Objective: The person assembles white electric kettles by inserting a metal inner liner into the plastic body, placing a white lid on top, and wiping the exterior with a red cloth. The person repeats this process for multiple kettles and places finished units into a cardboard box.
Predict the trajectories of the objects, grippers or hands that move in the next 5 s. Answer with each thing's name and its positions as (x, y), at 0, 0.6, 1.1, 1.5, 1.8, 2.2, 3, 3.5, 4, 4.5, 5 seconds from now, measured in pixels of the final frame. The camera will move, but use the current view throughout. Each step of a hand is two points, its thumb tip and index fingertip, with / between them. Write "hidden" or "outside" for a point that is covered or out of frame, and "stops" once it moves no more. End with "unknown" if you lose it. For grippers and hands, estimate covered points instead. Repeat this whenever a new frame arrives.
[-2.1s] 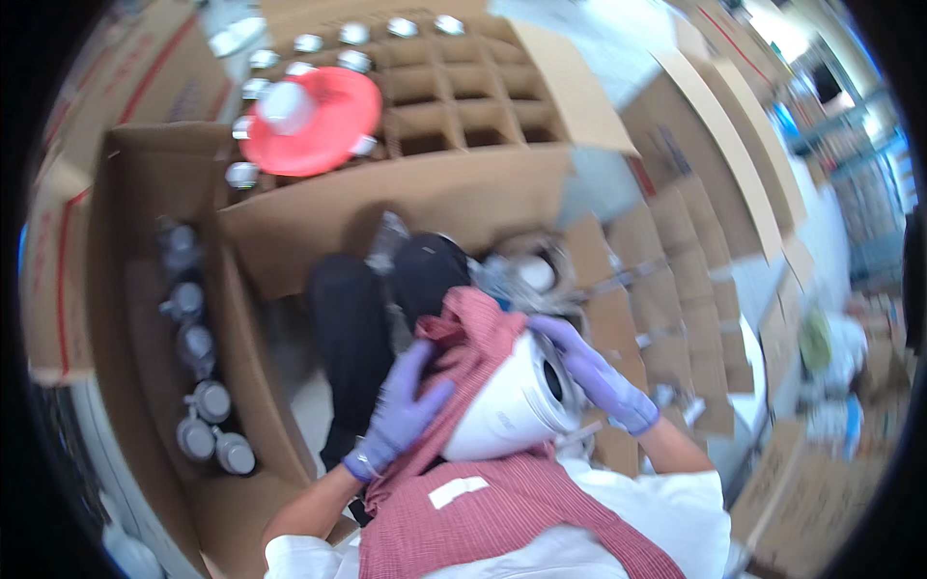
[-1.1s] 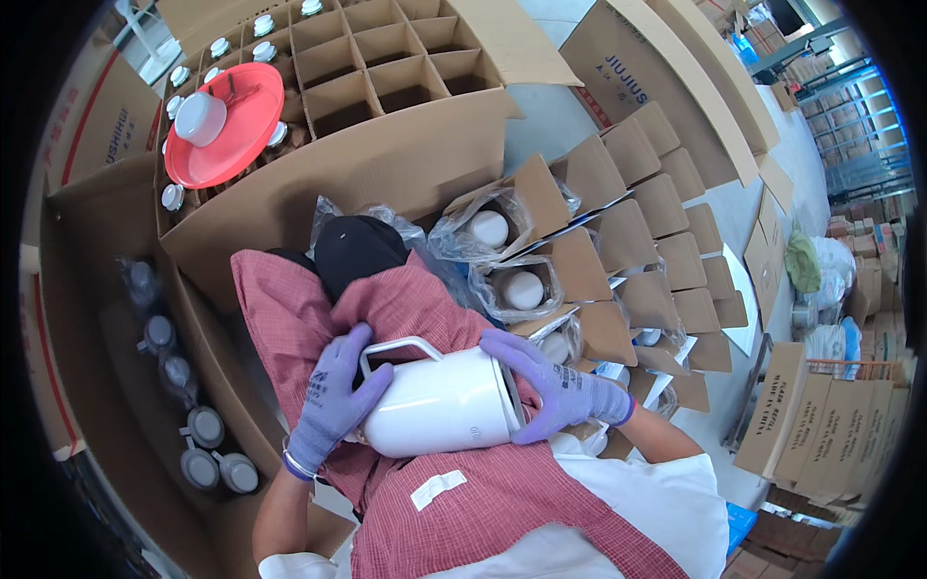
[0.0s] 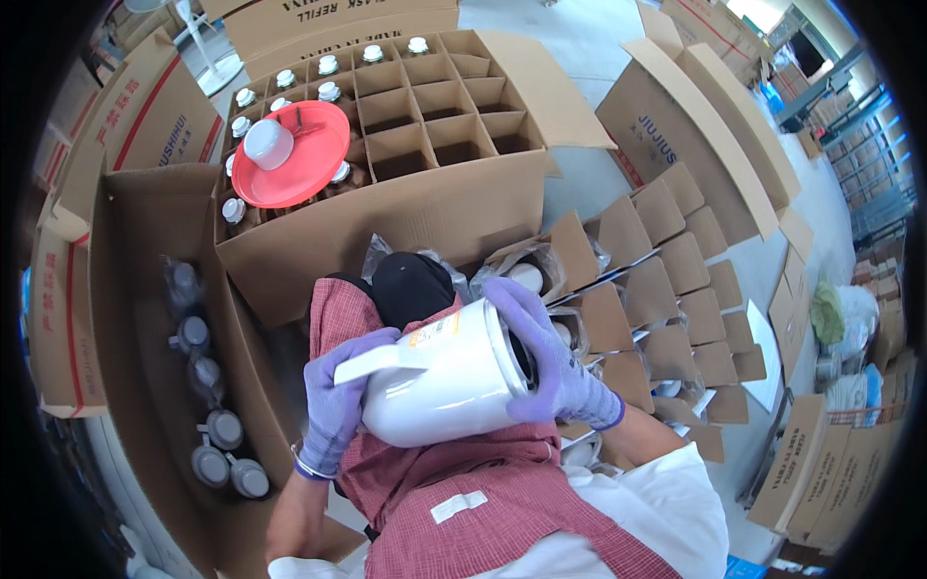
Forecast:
white kettle with handle: (442, 376) (437, 325) (409, 327) (372, 337) (365, 299) (314, 297) (179, 257) (182, 237) (195, 272) (283, 310) (307, 346)
white cup-shaped lid: (268, 143) (268, 143) (268, 143) (268, 143) (268, 143) (268, 143) (263, 142) (251, 228) (272, 330) (319, 365) (371, 398)
red two-pronged wrench: (306, 126) (306, 126) (306, 126) (306, 126) (306, 126) (306, 126) (306, 126) (306, 126) (306, 126) (311, 135) (391, 344)
left hand: (371, 357)/(388, 343) (374, 325)/(383, 305) (365, 301)/(378, 283) (330, 287)/(349, 272) (329, 291)/(342, 268) (293, 298)/(299, 271) (190, 315)/(204, 278) (203, 284)/(218, 250) (196, 321)/(203, 292) (239, 323)/(268, 314) (277, 297)/(295, 305)
right hand: (503, 416)/(489, 288) (483, 311)/(463, 250) (490, 250)/(468, 222) (451, 247)/(433, 189) (430, 231)/(415, 195) (387, 215)/(365, 190) (268, 164)/(246, 135) (250, 263)/(258, 208) (288, 183)/(273, 174) (292, 154)/(295, 156) (369, 315)/(353, 320)

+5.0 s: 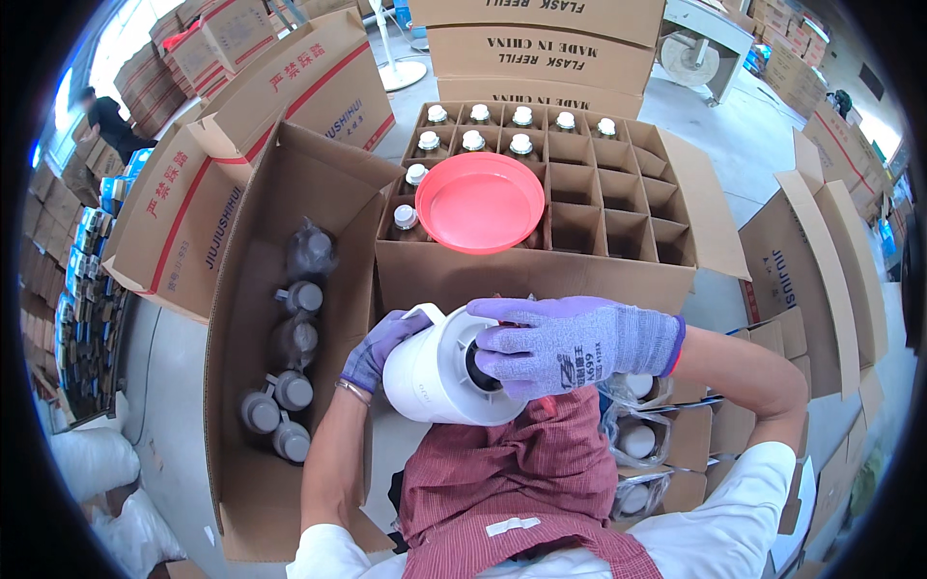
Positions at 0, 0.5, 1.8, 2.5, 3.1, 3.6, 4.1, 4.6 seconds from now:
white kettle with handle: (446, 371) (535, 402) (518, 427) (518, 427) (518, 427) (518, 427) (583, 375) (783, 405)
white cup-shaped lid: (462, 438) (494, 485) hidden hidden hidden hidden (616, 480) hidden
red two-pronged wrench: (539, 402) (582, 305) (474, 191) (472, 222) stops
clear plastic bag: (294, 342) (294, 342) (288, 343) (358, 262) (554, 215) (549, 396) (605, 341) (786, 417)
left hand: (427, 314)/(439, 327) (486, 408)/(489, 389) (327, 339)/(308, 336) (322, 237)/(346, 236) (482, 264)/(488, 258) (431, 459)/(444, 453) (528, 380)/(537, 373) (615, 505)/(637, 500)
right hand: (528, 371)/(515, 371) (572, 330)/(563, 319) (470, 202)/(486, 186) (388, 285)/(391, 263) (521, 264)/(518, 229) (556, 457)/(567, 436) (548, 504)/(614, 439) (768, 471)/(787, 470)

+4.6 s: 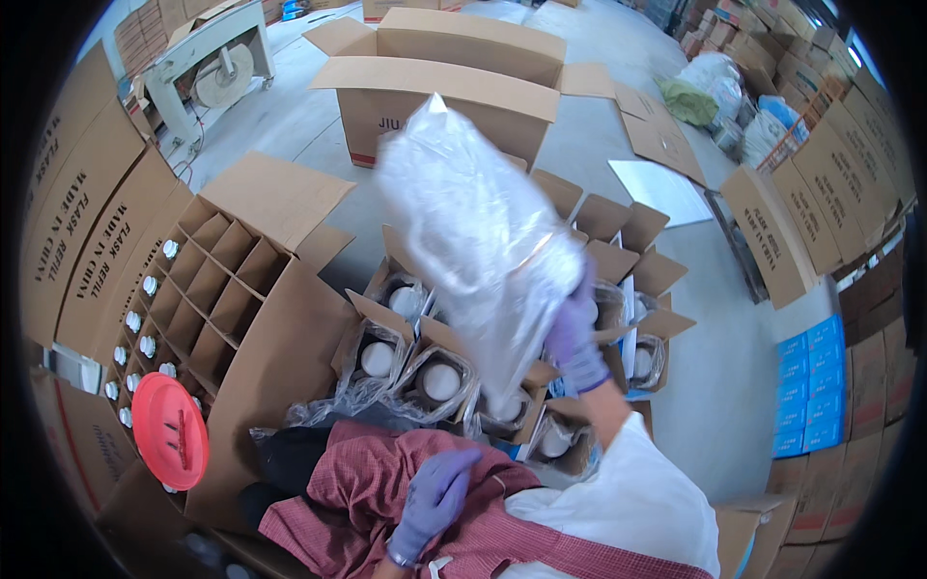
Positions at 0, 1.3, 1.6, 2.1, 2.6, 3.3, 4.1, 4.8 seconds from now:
white kettle with handle: hidden outside (197, 569) (222, 381) (312, 513) (326, 527) (356, 519) (340, 533)
white cup-shaped lid: hidden hidden outside (226, 515) (185, 440) stops
round white kettle base with black plug: hidden hidden hidden hidden (304, 493) (317, 516) (325, 489) (304, 504)
left hand: (454, 475)/(461, 452) outside outside (194, 526)/(208, 495) (265, 497)/(284, 469) (282, 495)/(306, 483) (289, 504)/(306, 487) (309, 521)/(298, 503)
right hand: (535, 282)/(562, 245) (430, 169)/(427, 154) (217, 481)/(185, 427) (226, 310)/(212, 293) (323, 546)/(297, 512) (346, 566)/(319, 555) (318, 454)/(307, 460) (291, 454)/(276, 460)

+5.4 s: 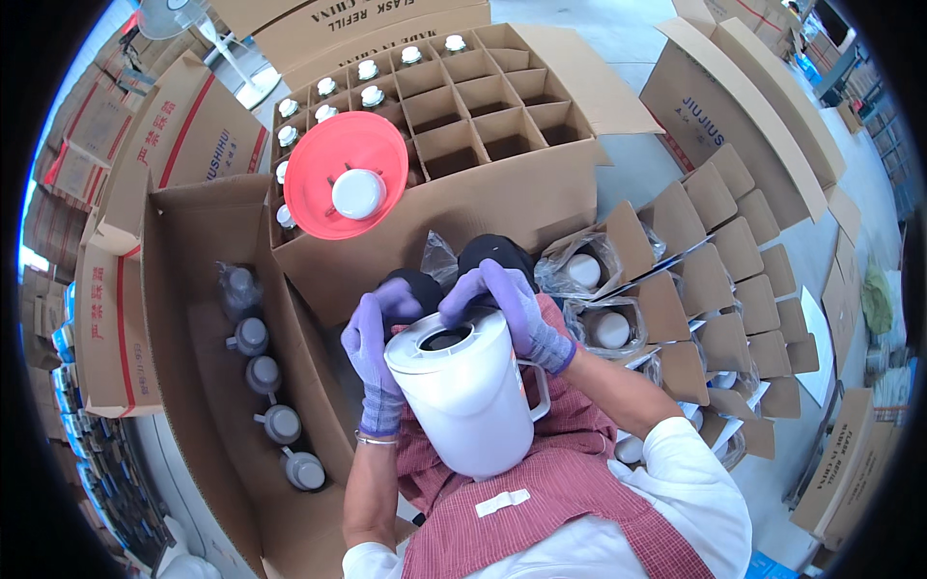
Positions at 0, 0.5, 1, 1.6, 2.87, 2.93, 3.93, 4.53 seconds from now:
white kettle with handle: (463, 398) (471, 399) (473, 397) (479, 387) (448, 339) stops
round white kettle base with black plug: (445, 339) (455, 360) (454, 359) (470, 342) (472, 160) (476, 151) (482, 127) (482, 127)
shiny silver inner liner: (455, 46) (455, 46) (455, 46) (455, 46) (455, 46) (455, 46) (461, 17) (391, 240)
left hand: (361, 300)/(391, 295) (439, 365)/(447, 324) (413, 325)/(428, 301) (393, 358)/(408, 317) (479, 198)/(454, 152) (475, 197)/(452, 157) (483, 215)/(482, 189) (367, 272)/(322, 185)
right hand: (486, 266)/(455, 314) (461, 279)/(449, 300) (476, 382)/(456, 356) (513, 359)/(491, 305) (476, 156)/(479, 130) (478, 144)/(483, 114) (484, 12)/outside (491, 256)/(471, 236)

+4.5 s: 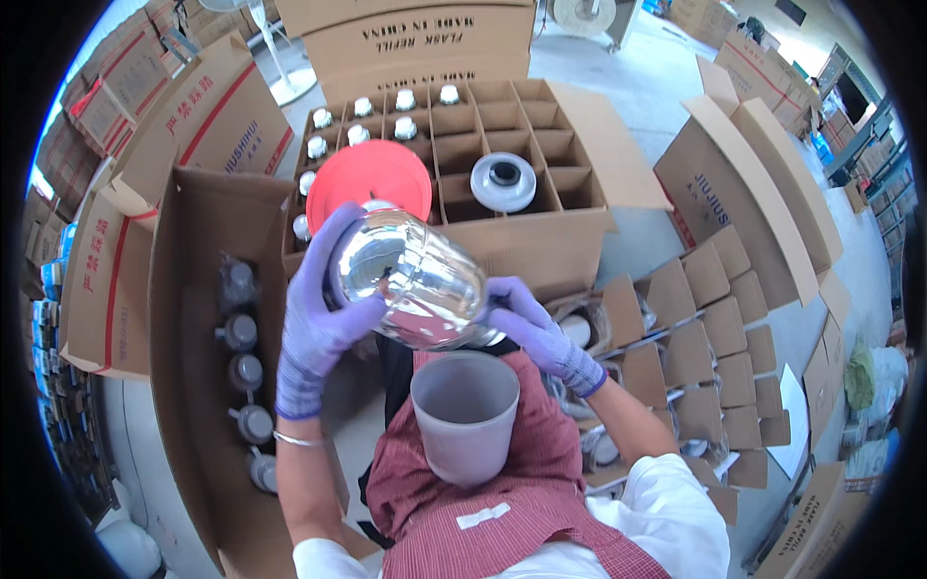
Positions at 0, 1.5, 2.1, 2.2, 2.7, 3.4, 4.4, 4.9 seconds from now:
white kettle with handle: (465, 417) (418, 361) (481, 419) (472, 417) (452, 412) (459, 439) (521, 463) (523, 384)
round white kettle base with black plug: (503, 181) (503, 181) (511, 182) (497, 175) (422, 267) (456, 410) hidden hidden
shiny silver inner liner: (411, 281) hidden hidden hidden (455, 398) hidden hidden hidden
left hand: (390, 309)/(358, 217) (350, 356)/(349, 324) (465, 434)/(484, 384) (457, 442)/(480, 395) (431, 312)/(422, 245) (458, 451)/(477, 402) (466, 425)/(477, 417) (473, 377)/(482, 361)
right hand: (499, 310)/(482, 288) (497, 421)/(518, 346) (504, 186)/(489, 163) (501, 183)/(488, 159) (452, 282)/(455, 229) (458, 375)/(442, 359) (550, 456)/(545, 403) (557, 344)/(540, 311)

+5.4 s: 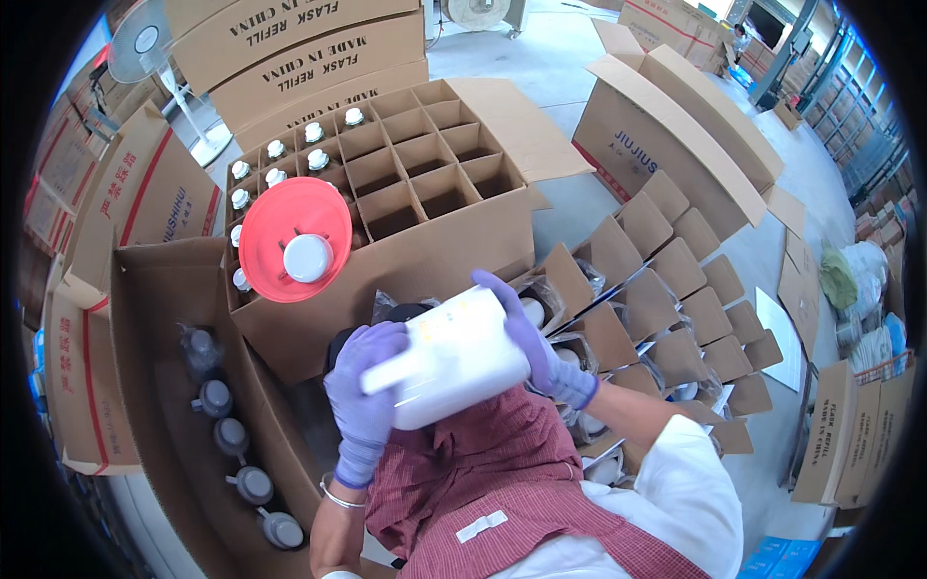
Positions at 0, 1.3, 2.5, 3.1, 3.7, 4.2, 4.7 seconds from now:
red two-pronged wrench: (282, 253) hidden (384, 207) (404, 346) (404, 282) (430, 170) (371, 203)
red plastic basin: (295, 239) (295, 239) (394, 192) (421, 179) stops
white kettle with handle: (452, 358) (217, 330) (305, 368) (343, 370) (375, 366) (438, 386) (438, 386)
white cup-shaped lid: (307, 258) (280, 261) (324, 444) hidden hidden (468, 478) hidden
round white kettle base with black plug: hidden hidden (292, 329) (360, 339) (407, 315) (412, 365) (412, 365)
left hand: (392, 357)/(404, 345) (224, 374)/(232, 341) (261, 391)/(282, 377) (283, 352)/(307, 355) (305, 377)/(315, 362) (306, 420)/(308, 407) (220, 378)/(208, 370)
right hand: (505, 332)/(476, 285) (311, 297)/(271, 265) (395, 216)/(395, 197) (396, 343)/(374, 333) (398, 303)/(408, 284) (438, 176)/(437, 164) (408, 248)/(387, 234)

